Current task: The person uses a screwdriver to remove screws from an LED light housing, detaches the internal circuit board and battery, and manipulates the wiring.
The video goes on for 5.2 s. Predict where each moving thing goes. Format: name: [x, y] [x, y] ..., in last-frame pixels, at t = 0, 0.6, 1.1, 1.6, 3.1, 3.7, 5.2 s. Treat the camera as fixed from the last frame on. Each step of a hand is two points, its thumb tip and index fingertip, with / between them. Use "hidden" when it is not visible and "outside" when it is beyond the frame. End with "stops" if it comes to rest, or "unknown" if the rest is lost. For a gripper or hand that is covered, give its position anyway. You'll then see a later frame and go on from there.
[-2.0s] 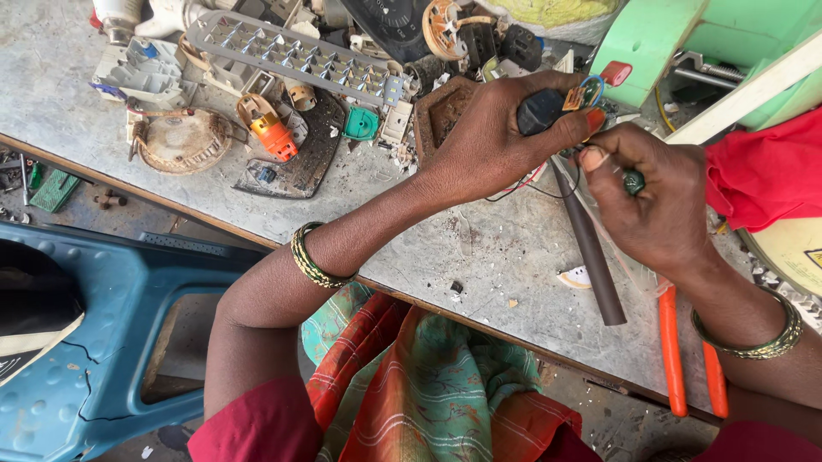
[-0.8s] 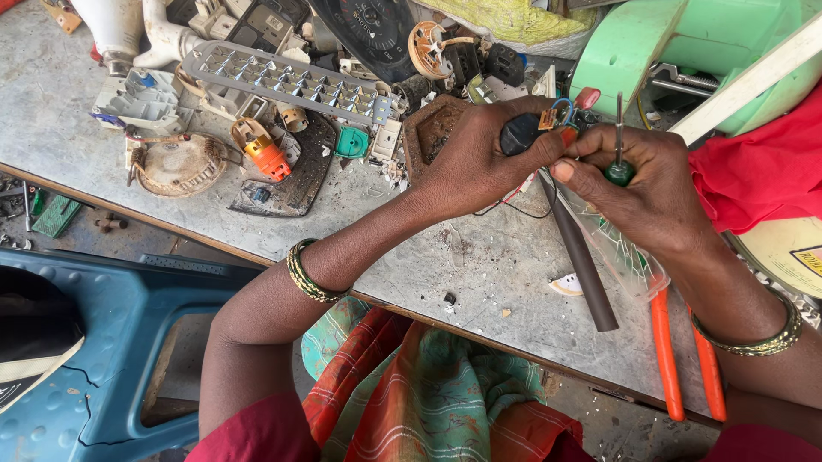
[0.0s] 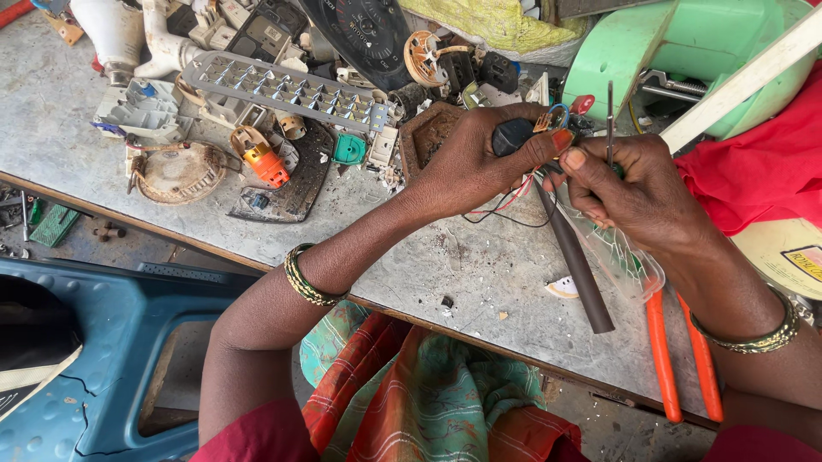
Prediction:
green-handled screwdriver: [610, 159] [613, 177] [608, 181] [613, 180] [599, 204] [607, 205] [601, 209]
left hand: [561, 145]/[560, 138] [562, 145]/[560, 119] [562, 147]/[561, 120] [569, 143]/[564, 118] [564, 145]/[567, 126] [564, 142]/[566, 123] [575, 144]/[572, 114]
right hand: [569, 153]/[561, 187] [555, 176]/[569, 167] [557, 177]/[554, 185] [563, 167]/[572, 177] [548, 171]/[569, 161] [551, 183]/[580, 167] [560, 181]/[575, 160]

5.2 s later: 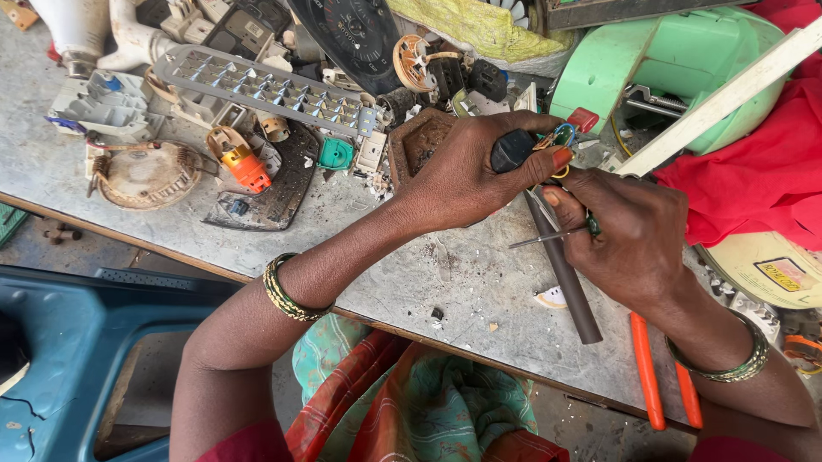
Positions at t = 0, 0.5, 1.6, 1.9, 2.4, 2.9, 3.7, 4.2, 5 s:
green circuit board wired to black battery: [542, 145] [530, 155] [547, 168] [551, 172] [555, 175] [513, 140] [521, 147] stops
green-handled screwdriver: [586, 225] [572, 256] [667, 224] [660, 228] [657, 215] [694, 118] [628, 239] [634, 240] [636, 242]
left hand: [564, 160]/[558, 129] [553, 165]/[554, 167] [554, 166]/[548, 171] [562, 174]/[546, 172] [560, 178]/[539, 170] [529, 144]/[509, 138] [535, 149]/[525, 130] [537, 152]/[531, 124] [539, 151]/[530, 124]
right hand: [546, 195]/[561, 175] [571, 189]/[568, 181] [598, 206]/[605, 192] [598, 226]/[594, 212] [596, 219]/[611, 189] [684, 149]/[680, 100] [630, 261]/[620, 215] [635, 260]/[624, 215] [634, 262]/[628, 217]

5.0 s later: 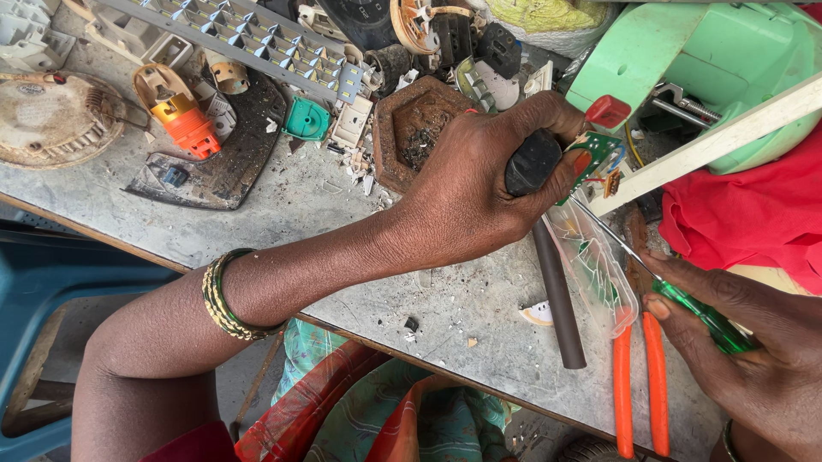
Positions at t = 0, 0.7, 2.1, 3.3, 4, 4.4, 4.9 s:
green circuit board wired to black battery: [563, 160] [565, 156] [568, 128] [565, 137] [564, 148] [562, 152] [555, 154]
green-handled screwdriver: [660, 284] [663, 281] [624, 199] [635, 197] [640, 208] [630, 202] [622, 206]
left hand: [581, 170]/[577, 132] [583, 167]/[579, 130] [582, 135]/[589, 110] [583, 141]/[589, 122] [585, 147]/[590, 132] [584, 154]/[582, 133] [580, 155]/[577, 135]
right hand: [652, 305]/[656, 253] [657, 306]/[658, 255] [619, 229]/[622, 190] [632, 223]/[623, 188] [639, 221]/[637, 184] [614, 223]/[603, 204] [612, 226]/[597, 203]

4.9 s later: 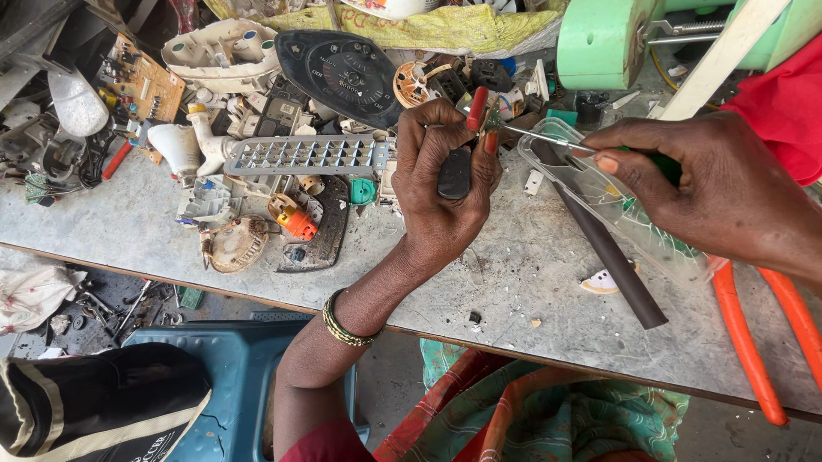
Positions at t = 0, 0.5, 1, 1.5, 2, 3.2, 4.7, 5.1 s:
green-handled screwdriver: [614, 154] [605, 169] [608, 172] [634, 161] [643, 158] [618, 140] [610, 149] [612, 147]
right hand: [608, 177]/[592, 162] [607, 169]/[585, 156] [610, 186]/[581, 147] [645, 145]/[604, 173] [647, 151]/[629, 162] [628, 146]/[599, 119] [610, 165]/[595, 136] [603, 171]/[592, 136]

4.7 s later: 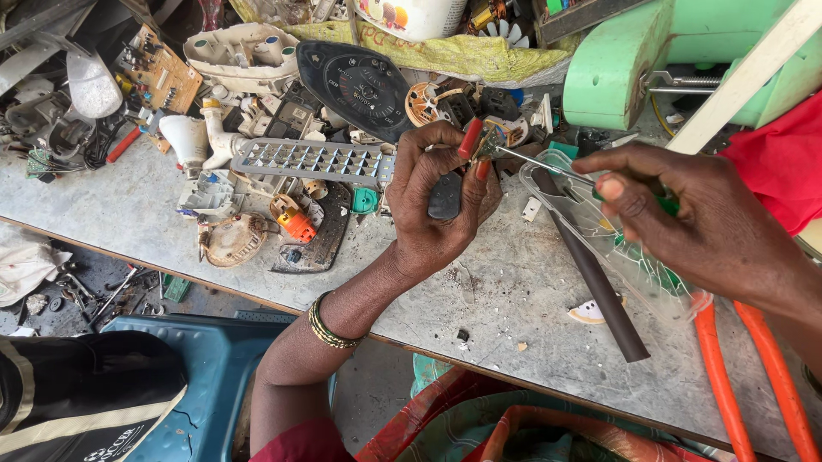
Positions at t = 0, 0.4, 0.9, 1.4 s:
green circuit board wired to black battery: [462, 172] [461, 174] [465, 175] [460, 156]
green-handled screwdriver: [601, 187] [603, 186] [601, 189] [631, 164]
left hand: [486, 166]/[472, 153] [488, 170]/[470, 157] [487, 170]/[470, 157] [462, 136]/[459, 133]
right hand: [600, 203]/[588, 174] [593, 208]/[585, 174] [592, 209]/[583, 188] [608, 178]/[620, 165]

